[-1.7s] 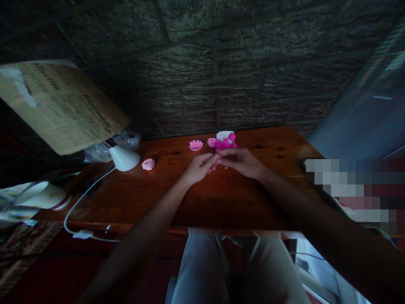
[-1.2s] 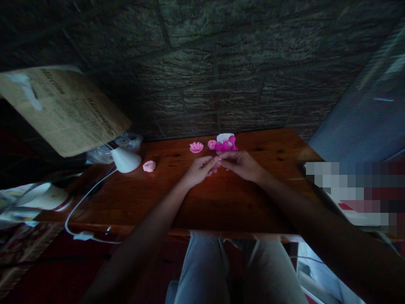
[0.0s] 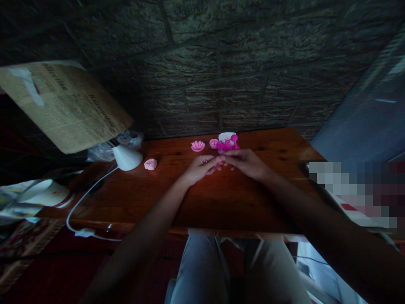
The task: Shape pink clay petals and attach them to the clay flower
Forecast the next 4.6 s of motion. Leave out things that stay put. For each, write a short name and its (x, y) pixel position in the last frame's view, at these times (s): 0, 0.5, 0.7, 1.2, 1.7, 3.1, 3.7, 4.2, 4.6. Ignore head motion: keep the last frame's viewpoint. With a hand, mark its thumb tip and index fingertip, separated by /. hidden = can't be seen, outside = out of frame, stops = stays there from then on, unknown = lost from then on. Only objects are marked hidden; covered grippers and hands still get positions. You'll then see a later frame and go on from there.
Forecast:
left hand: (222, 157)/(223, 165) (220, 153)/(219, 166) (223, 157)/(221, 165) (222, 160)/(222, 162) (222, 161)/(219, 158) stops

